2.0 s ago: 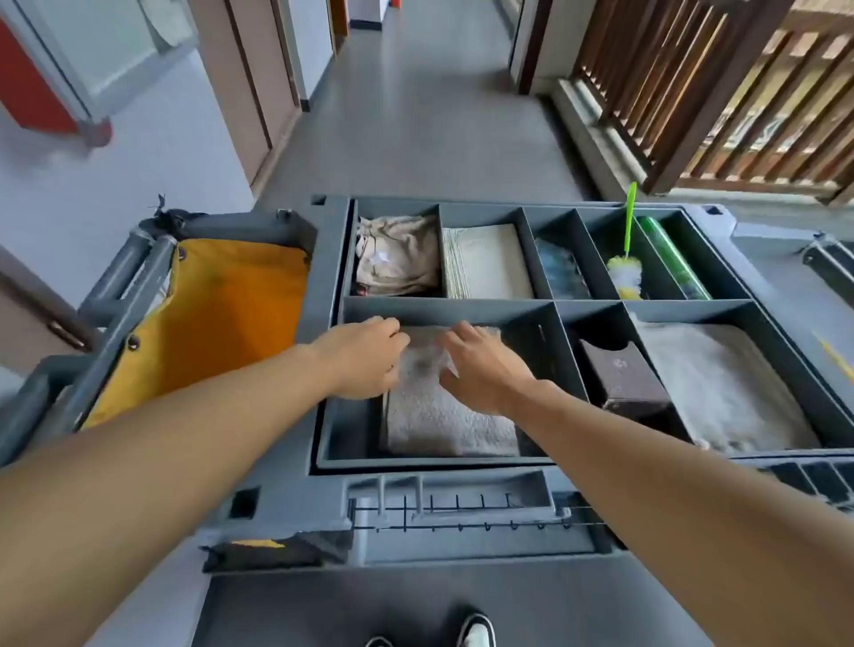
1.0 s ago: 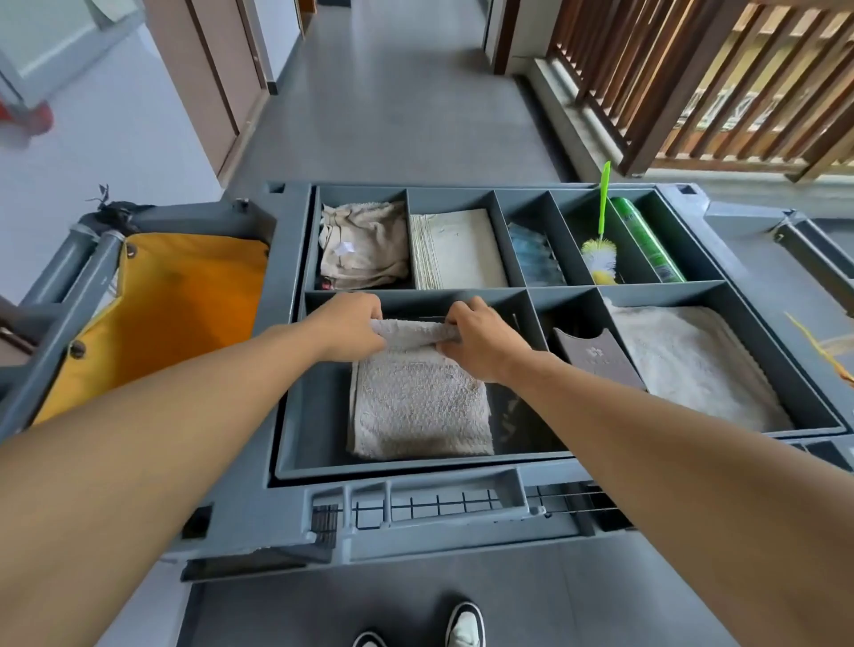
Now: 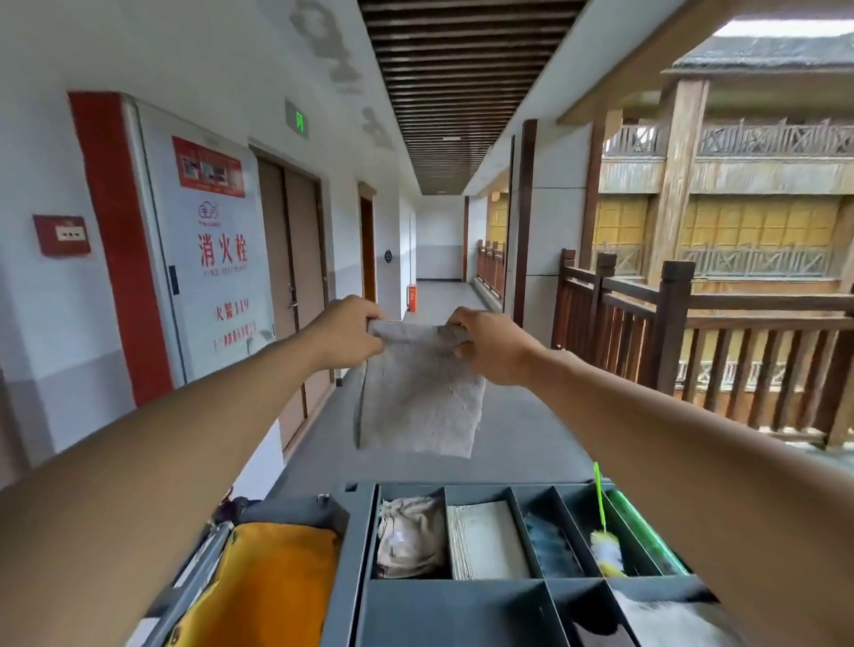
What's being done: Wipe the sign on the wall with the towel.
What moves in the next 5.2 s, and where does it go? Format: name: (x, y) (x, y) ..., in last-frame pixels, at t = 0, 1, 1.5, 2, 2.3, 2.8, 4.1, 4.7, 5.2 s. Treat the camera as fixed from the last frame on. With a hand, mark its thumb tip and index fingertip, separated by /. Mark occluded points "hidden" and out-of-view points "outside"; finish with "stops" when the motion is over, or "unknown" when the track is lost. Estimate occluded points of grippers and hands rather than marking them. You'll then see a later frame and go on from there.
gray textured towel: (420, 388) outside hidden hidden hidden hidden hidden hidden hidden
left hand: (382, 344)/(383, 345) outside unknown
right hand: (459, 346)/(449, 332) outside unknown

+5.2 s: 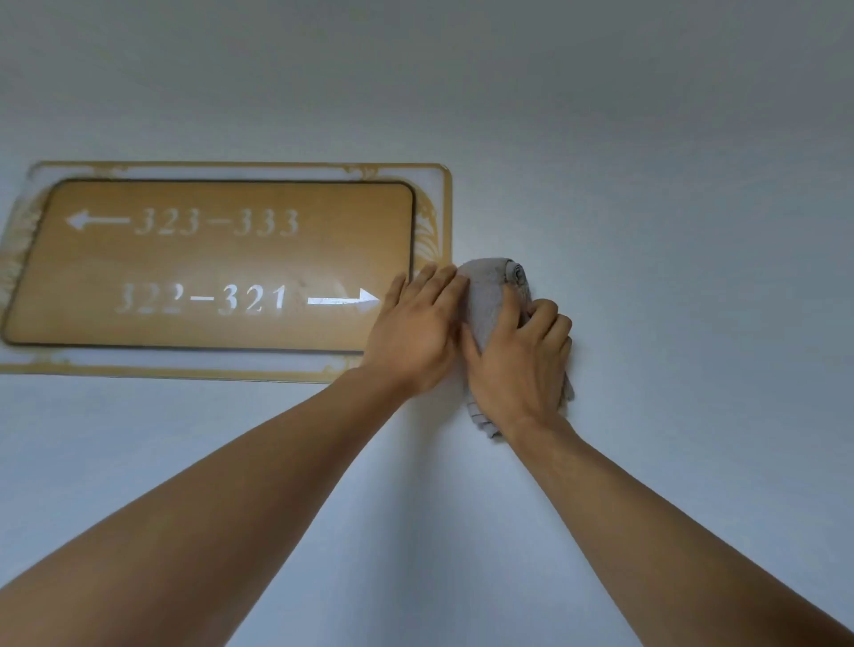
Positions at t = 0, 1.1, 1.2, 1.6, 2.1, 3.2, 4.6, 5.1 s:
gray textured towel: (502, 340) (472, 377) (469, 342) (461, 244) (457, 202) (174, 196) (27, 225) outside
left hand: (453, 317)/(459, 273) (374, 318)/(368, 281) (376, 297)/(373, 269) (403, 244)/(404, 231) (415, 240)/(410, 228) (149, 200)/(144, 199) outside outside
right hand: (466, 320)/(517, 297) (442, 346)/(466, 315) (442, 309)/(465, 283) (442, 210)/(462, 210) (429, 177)/(453, 177) (138, 161)/(149, 163) outside/(4, 170) outside

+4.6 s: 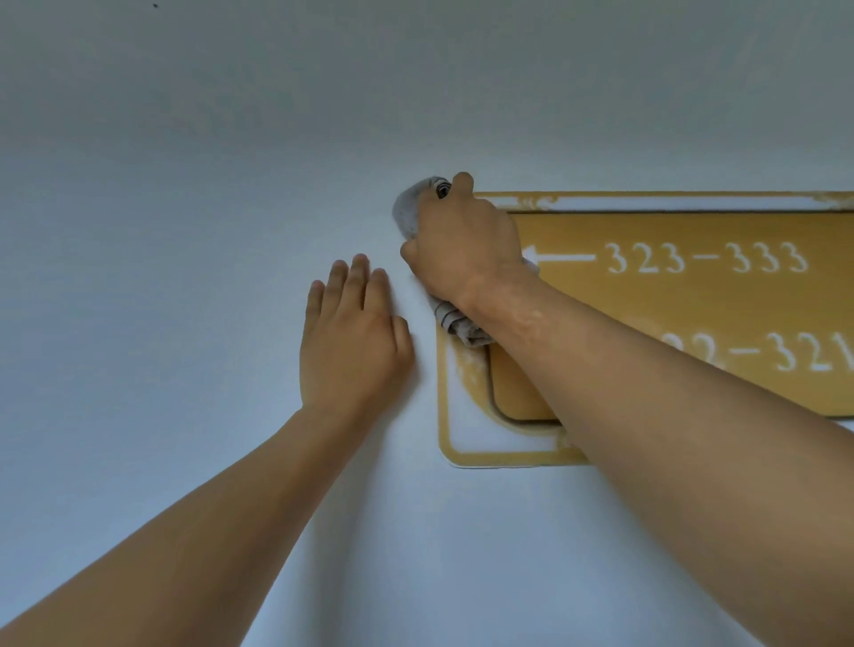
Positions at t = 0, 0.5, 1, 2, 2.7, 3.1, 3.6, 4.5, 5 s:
gray textured towel: (451, 263) (474, 365) (502, 463) (700, 476) outside outside outside outside outside
left hand: (385, 317)/(374, 272) (376, 387)/(378, 328) (397, 473)/(397, 407) (596, 506)/(603, 449) outside outside outside outside outside
right hand: (419, 235)/(435, 196) (449, 354)/(440, 317) (471, 510)/(463, 460) (696, 525)/(666, 472) outside outside outside outside outside

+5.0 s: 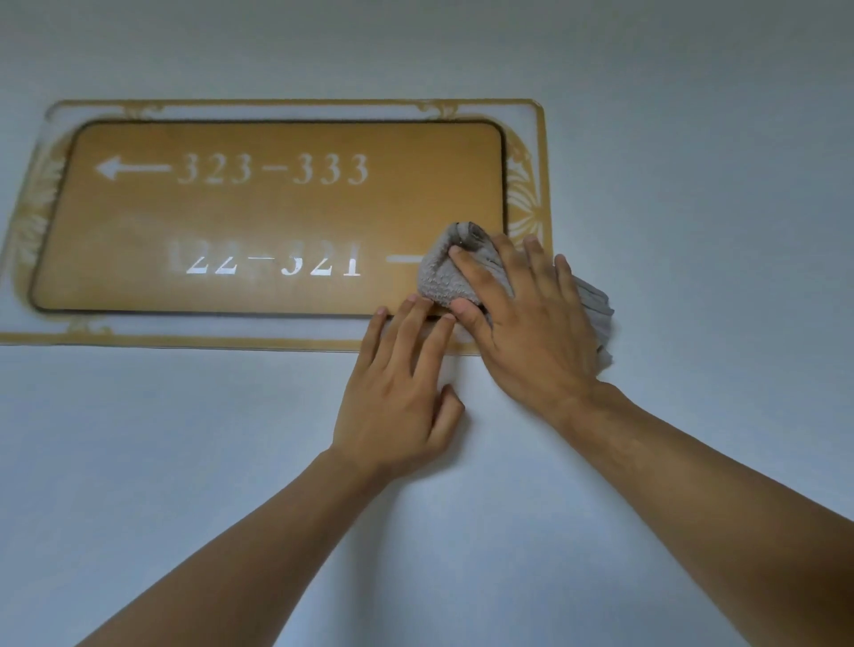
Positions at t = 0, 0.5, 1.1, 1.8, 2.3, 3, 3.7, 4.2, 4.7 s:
gray textured towel: (507, 284) (512, 279) (505, 223) (498, 157) (499, 120) (496, 96) (493, 139) (492, 209) (473, 287)
left hand: (443, 387)/(444, 319) (443, 351)/(425, 289) (429, 330)/(424, 301) (426, 324)/(419, 283) (427, 326)/(420, 287) (421, 325)/(416, 287) (390, 315)/(369, 283) (384, 300)/(356, 273) (356, 360)/(346, 299)
right hand: (461, 299)/(464, 249) (461, 292)/(452, 239) (460, 231)/(460, 182) (454, 167)/(457, 120) (455, 127)/(463, 84) (462, 88)/(464, 60) (458, 143)/(456, 104) (452, 217)/(451, 169) (426, 305)/(427, 251)

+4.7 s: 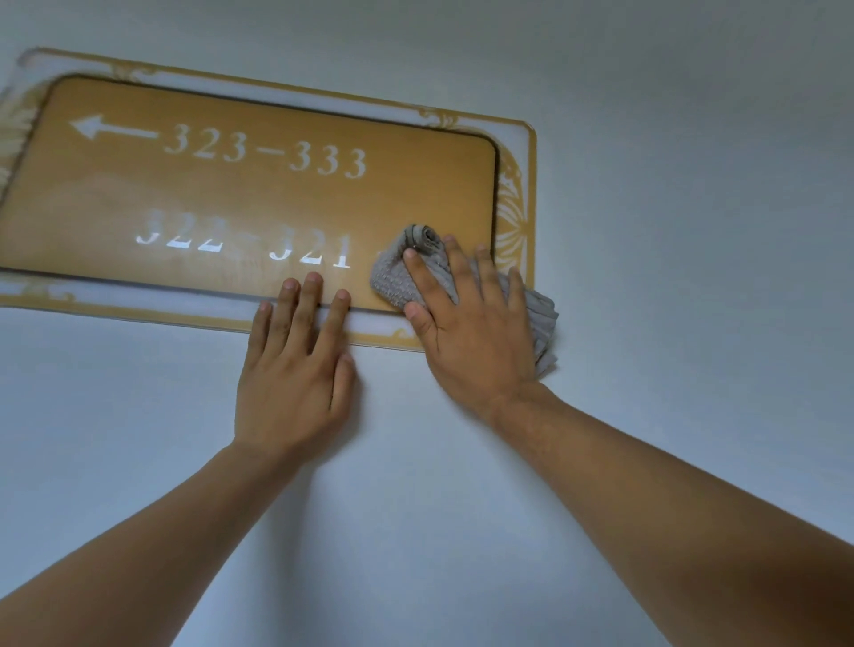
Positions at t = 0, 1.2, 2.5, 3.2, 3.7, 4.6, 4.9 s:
gray textured towel: (460, 291) (425, 182) (411, 99) (372, 151) (351, 225) (338, 282) (336, 272)
left hand: (340, 351)/(334, 290) (309, 294)/(291, 239) (304, 300)/(294, 245) (299, 298)/(284, 246) (269, 297)/(265, 261) (260, 306)/(265, 299) (235, 311)/(246, 298)
right hand: (415, 303)/(419, 251) (382, 190)/(388, 143) (372, 99)/(379, 64) (325, 162)/(339, 111) (298, 240)/(307, 182) (281, 287)/(295, 229) (275, 281)/(290, 220)

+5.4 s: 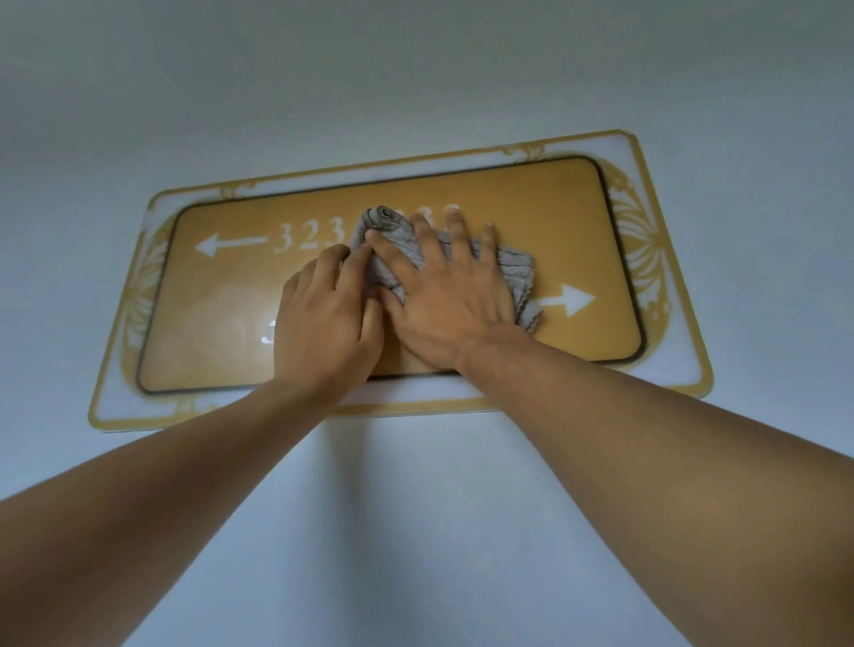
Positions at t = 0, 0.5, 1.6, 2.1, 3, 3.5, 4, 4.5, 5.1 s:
gray textured towel: (443, 267) (434, 230) (397, 162) (397, 183) (397, 280) (408, 356) (399, 369) (403, 356) (367, 255)
left hand: (368, 295)/(365, 248) (354, 222)/(353, 225) (323, 156)/(323, 162) (323, 190)/(320, 177) (322, 284)/(321, 268) (327, 356)/(329, 309) (317, 381)/(317, 343) (309, 327)/(302, 332) (294, 259)/(296, 211)
right hand: (378, 282)/(374, 222) (374, 242)/(360, 189) (343, 169)/(333, 133) (338, 193)/(327, 151) (342, 295)/(334, 244) (355, 367)/(352, 310) (332, 378)/(335, 323) (319, 371)/(324, 308) (303, 292)/(299, 211)

